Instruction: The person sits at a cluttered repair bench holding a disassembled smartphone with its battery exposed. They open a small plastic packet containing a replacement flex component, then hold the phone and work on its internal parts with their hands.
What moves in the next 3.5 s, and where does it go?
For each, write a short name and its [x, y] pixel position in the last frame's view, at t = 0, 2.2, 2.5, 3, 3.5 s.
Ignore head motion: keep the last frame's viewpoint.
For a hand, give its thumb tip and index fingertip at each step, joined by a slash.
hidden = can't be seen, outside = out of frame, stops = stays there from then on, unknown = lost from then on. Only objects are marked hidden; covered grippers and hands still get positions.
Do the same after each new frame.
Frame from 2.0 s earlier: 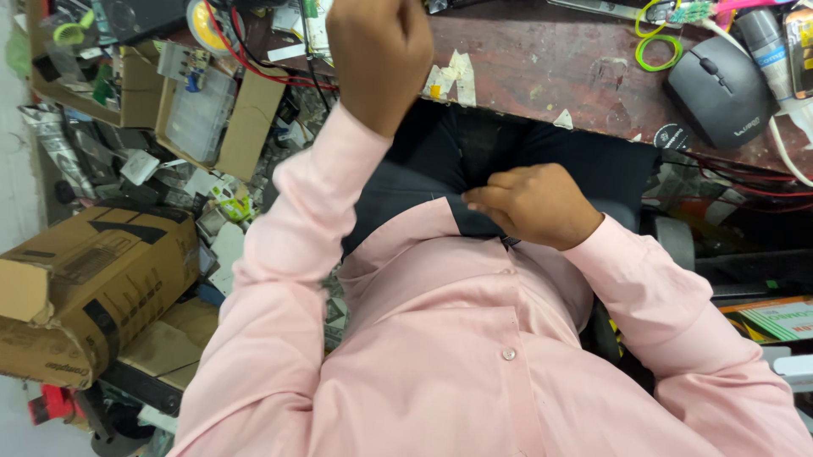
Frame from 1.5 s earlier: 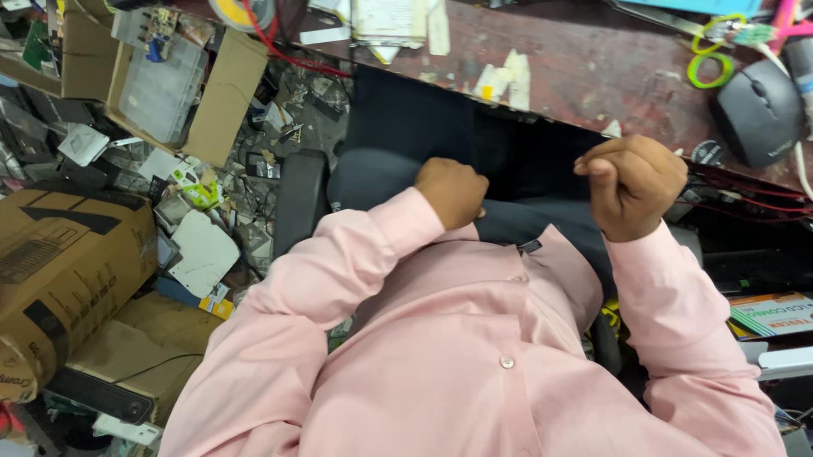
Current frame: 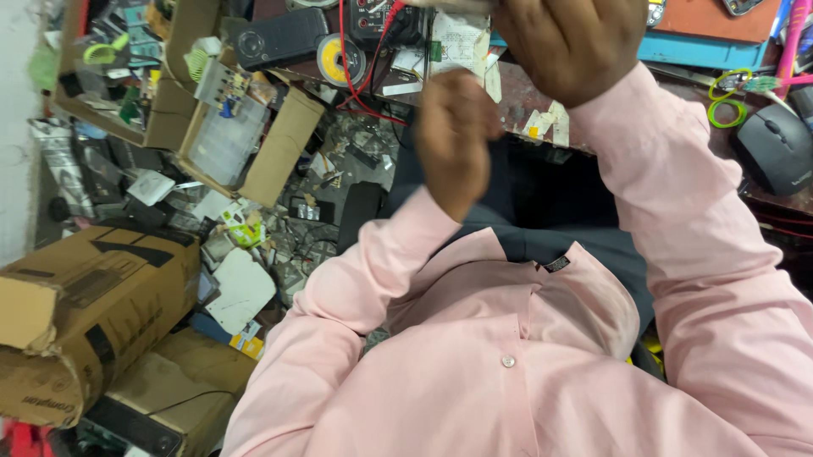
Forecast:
disassembled smartphone with exposed battery: hidden [652, 183] [757, 179] outside [659, 128]
white padded envelope: hidden hidden [607, 133] [638, 114] [627, 161]
left hand: [476, 84]/[488, 79] [498, 53]/[513, 27] [503, 162]/[519, 149] [548, 126]/[571, 109] [523, 144]/[536, 130]

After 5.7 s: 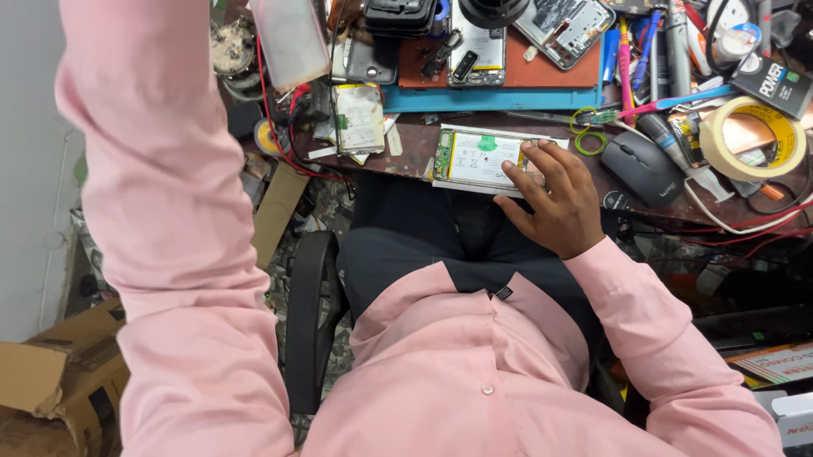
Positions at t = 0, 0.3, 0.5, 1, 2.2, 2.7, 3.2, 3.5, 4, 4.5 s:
white Li-ion battery box: hidden [546, 115] [536, 214] [543, 234] [561, 245] [545, 216] [586, 210] [581, 210] [586, 211] [537, 219]
empty clear plastic sleeve: hidden hidden hidden hidden hidden hidden [458, 222] [436, 224] [428, 247] [448, 253]
right hand: [499, 196]/[506, 163] [531, 211]/[555, 163] [606, 228]/[581, 191] [583, 247]/[598, 213] [644, 264]/[662, 247] [634, 224]/[639, 192] [644, 218]/[649, 188] [630, 209]/[637, 171] [639, 208]/[652, 175] [606, 234]/[642, 194]

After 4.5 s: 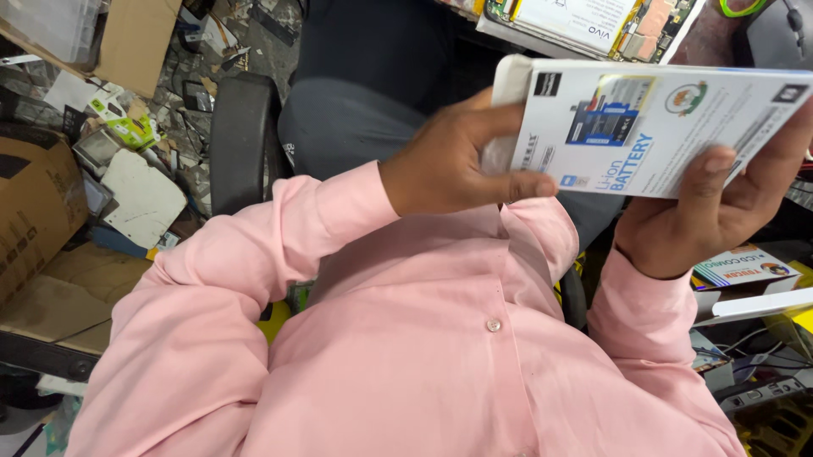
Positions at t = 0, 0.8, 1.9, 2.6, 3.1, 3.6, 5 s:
white Li-ion battery box: [654, 129] [655, 132] [536, 127] [731, 4] [732, 55] [732, 55] hidden
empty clear plastic sleeve: [495, 157] [489, 152] hidden [385, 135] [446, 156] [545, 146] hidden
orange-printed plastic packet with flex component: hidden hidden hidden [433, 72] [500, 82] [799, 133] [775, 105]
left hand: [550, 196]/[561, 117] [525, 164]/[543, 93] [429, 103]/[420, 92] [409, 69]/[385, 31] [468, 95]/[455, 57] [528, 152]/[581, 91] outside
right hand: [719, 159]/[792, 105] [746, 166]/[756, 109] [578, 157]/[646, 113] [761, 110]/[798, 91] [648, 132]/[651, 110] [812, 181]/[780, 147] [811, 128]/[791, 117]

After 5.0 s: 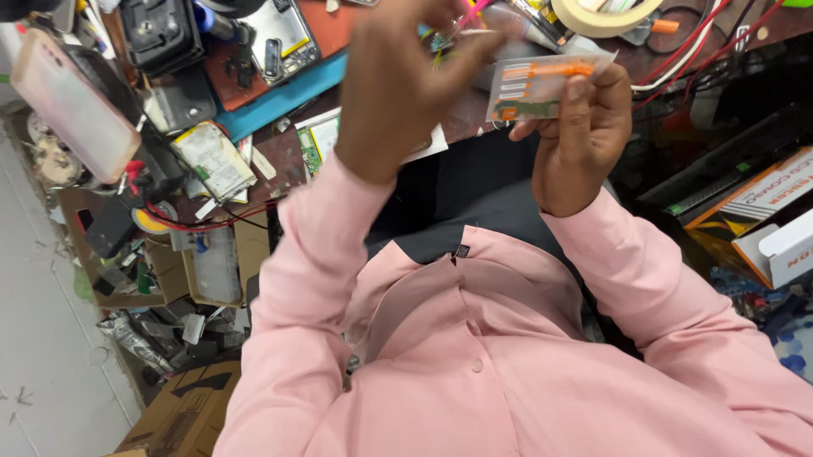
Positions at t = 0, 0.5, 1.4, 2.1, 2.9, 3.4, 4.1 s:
orange-printed plastic packet with flex component: [546, 88] [459, 148] [474, 155] [439, 164] [438, 176] [439, 164] [433, 178]
left hand: [487, 16]/outside [412, 143]/[417, 139] [420, 195]/[422, 193] [442, 180]/[432, 161] [430, 171]/[417, 162] [453, 179]/[424, 151] [417, 159]/[407, 162]
right hand: [582, 83]/[575, 82] [499, 135]/[501, 148] [492, 154]/[485, 153] [447, 180]/[442, 171] [449, 181]/[443, 175] [458, 160]/[452, 149] [446, 174]/[434, 167]

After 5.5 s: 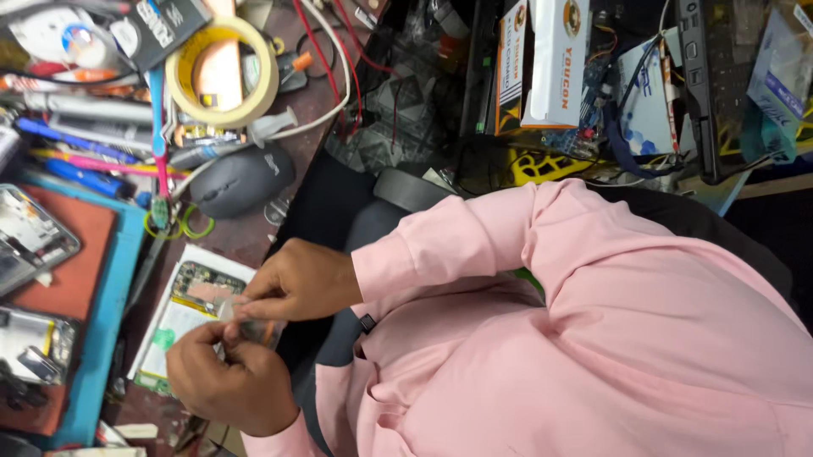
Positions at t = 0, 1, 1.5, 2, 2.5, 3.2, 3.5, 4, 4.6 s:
orange-printed plastic packet with flex component: [248, 324] [273, 300] [263, 305] [281, 281] [284, 290] [294, 290] [315, 294] [345, 298] [316, 315]
left hand: [231, 330]/[232, 335] [239, 313]/[219, 308] [244, 332]/[195, 334] [252, 314]/[243, 319] [259, 317]/[248, 328] [269, 328]/[260, 339] [293, 340]/[287, 352] [284, 390]/[226, 385] [311, 347]/[290, 331]
right hand: [250, 313]/[247, 308] [278, 287]/[274, 287] [280, 275]/[274, 280] [289, 300]/[290, 296] [291, 307]/[291, 306] [311, 308]/[313, 304] [346, 305]/[346, 302] [364, 321]/[359, 323] [350, 328]/[331, 327]

